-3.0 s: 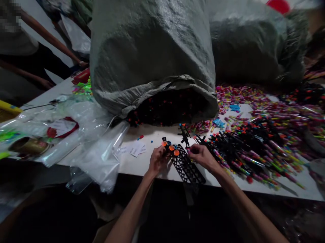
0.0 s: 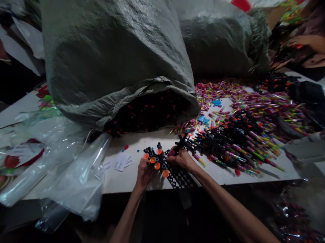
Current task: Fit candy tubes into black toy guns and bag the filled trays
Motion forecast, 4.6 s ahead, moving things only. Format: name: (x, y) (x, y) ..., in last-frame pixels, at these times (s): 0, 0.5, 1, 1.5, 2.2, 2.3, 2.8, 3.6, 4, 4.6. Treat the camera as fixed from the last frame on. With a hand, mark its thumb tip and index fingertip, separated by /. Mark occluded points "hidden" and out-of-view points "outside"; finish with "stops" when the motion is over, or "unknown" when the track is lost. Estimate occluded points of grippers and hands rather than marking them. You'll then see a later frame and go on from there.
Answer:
black lattice tray: hidden hidden (177, 171) (181, 175) (178, 174) (179, 173) (179, 175) (180, 174) (182, 176) (184, 175)
black toy gun with candy tube: (181, 144) (164, 168) (163, 165) hidden hidden hidden hidden hidden hidden hidden
black toy gun with candy tube: (193, 151) (193, 151) (194, 146) (179, 151) (182, 145) (181, 145) (179, 145) (170, 156) hidden hidden
black toy gun with candy tube: hidden hidden hidden hidden hidden hidden hidden hidden (224, 144) (183, 139)
right hand: (166, 159)/(170, 158) (167, 158)/(166, 159) (181, 159)/(181, 155) (187, 169)/(187, 167) (174, 162)/(173, 159) (173, 162)/(173, 160) (171, 162)/(173, 162) (169, 162)/(167, 160) (227, 151)/(225, 151) (173, 152)/(174, 152)

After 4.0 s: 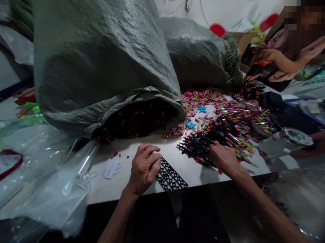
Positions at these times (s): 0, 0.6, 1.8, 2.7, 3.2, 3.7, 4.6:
black lattice tray: (167, 175) (169, 174) (169, 173) (171, 176) (171, 173) (170, 176) (174, 171)
black toy gun with candy tube: (207, 146) (172, 144) hidden hidden hidden hidden hidden
black toy gun with candy tube: hidden hidden (184, 146) (160, 149) hidden hidden hidden
black toy gun with candy tube: hidden hidden hidden hidden (197, 144) (176, 158) hidden
left hand: (159, 160)/(164, 160) (158, 161)/(164, 161) (158, 159)/(165, 146) (159, 159)/(165, 146) (162, 159)/(162, 144) (158, 160)/(164, 147) (166, 167)/(166, 149)
right hand: (210, 152)/(209, 153) (162, 156)/(163, 156) (195, 159)/(193, 157) (161, 159)/(161, 156) (203, 151)/(202, 150) (165, 168)/(166, 165) (215, 168)/(211, 165)

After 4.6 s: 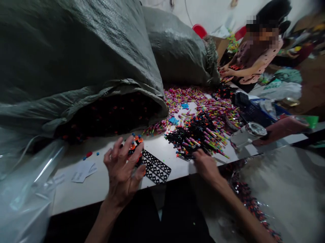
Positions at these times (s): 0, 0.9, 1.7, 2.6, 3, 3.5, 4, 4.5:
black toy gun with candy tube: (186, 156) (173, 155) (148, 155) hidden hidden hidden hidden hidden
black toy gun with candy tube: hidden hidden hidden hidden hidden (173, 136) (172, 150) (162, 142)
left hand: (143, 163)/(143, 144) (138, 159)/(147, 148) (140, 159)/(145, 143) (142, 153)/(149, 141) (141, 155)/(149, 141) (142, 151)/(148, 138) (144, 155)/(149, 141) (142, 156)/(149, 144)
right hand: (194, 161)/(190, 158) (180, 165)/(179, 164) (144, 160)/(142, 158) unknown

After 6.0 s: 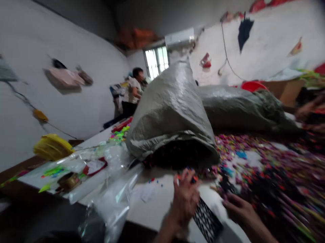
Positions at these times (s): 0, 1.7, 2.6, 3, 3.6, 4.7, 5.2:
black lattice tray: (204, 217) (205, 200) (206, 204) (206, 206) (206, 203) stops
black toy gun with candy tube: hidden hidden (222, 193) (212, 187) hidden hidden hidden
black toy gun with candy tube: hidden hidden hidden hidden (225, 183) (206, 177) hidden
black toy gun with candy tube: hidden hidden hidden hidden hidden (225, 178) (228, 184)
left hand: (197, 195)/(201, 183) (193, 188)/(195, 185) (197, 191)/(201, 196) (196, 190)/(200, 197) (202, 190)/(206, 182) (199, 188)/(206, 179) (199, 186)/(205, 175)
right hand: (220, 204)/(221, 206) (212, 185)/(207, 182) (220, 210)/(224, 217) (201, 199)/(204, 199) (218, 197)/(216, 191) (200, 191)/(201, 191) (237, 189)/(234, 188)

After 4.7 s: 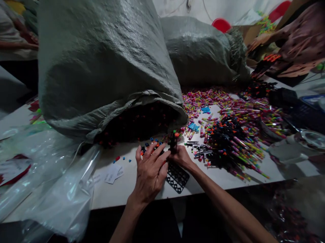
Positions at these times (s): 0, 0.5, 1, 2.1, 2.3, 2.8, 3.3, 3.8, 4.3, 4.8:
black toy gun with candy tube: (193, 144) (194, 147) hidden (169, 173) hidden hidden hidden hidden hidden hidden
black toy gun with candy tube: hidden hidden hidden hidden hidden (224, 144) (188, 153) (178, 158) hidden hidden
left hand: (165, 163)/(172, 151) (165, 161)/(171, 147) (164, 163)/(171, 150) (164, 162)/(171, 149) (168, 168)/(172, 154) (168, 168)/(170, 170) (168, 168)/(171, 171) (167, 169)/(170, 173) (168, 166)/(175, 156) (172, 163)/(177, 156)
right hand: (168, 157)/(169, 157) (200, 144)/(197, 144) unknown

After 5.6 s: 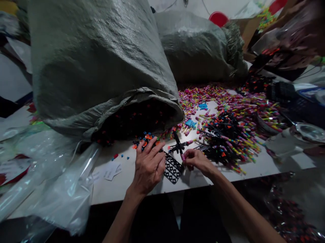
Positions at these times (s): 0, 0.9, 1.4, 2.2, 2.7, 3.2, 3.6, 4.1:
black lattice tray: (169, 167) (167, 168) (165, 168) (165, 161) (167, 167) (168, 168) (167, 170) (169, 166)
black toy gun with candy tube: (183, 145) (174, 148) (173, 144) (164, 164) hidden hidden hidden hidden
black toy gun with candy tube: hidden hidden hidden hidden (218, 134) (177, 150) (166, 159) hidden
left hand: (164, 158)/(168, 157) (162, 156)/(168, 143) (160, 157)/(165, 144) (160, 156)/(165, 142) (163, 162)/(167, 165) (163, 161)/(166, 166) (163, 160)/(169, 149) (164, 160)/(170, 152)
right hand: (183, 163)/(184, 160) (175, 151)/(173, 149) (182, 157)/(181, 155) (166, 172)/(162, 168) (228, 138)/(226, 140) (169, 160)/(169, 157) (166, 163)/(166, 158) (227, 142)/(228, 144)

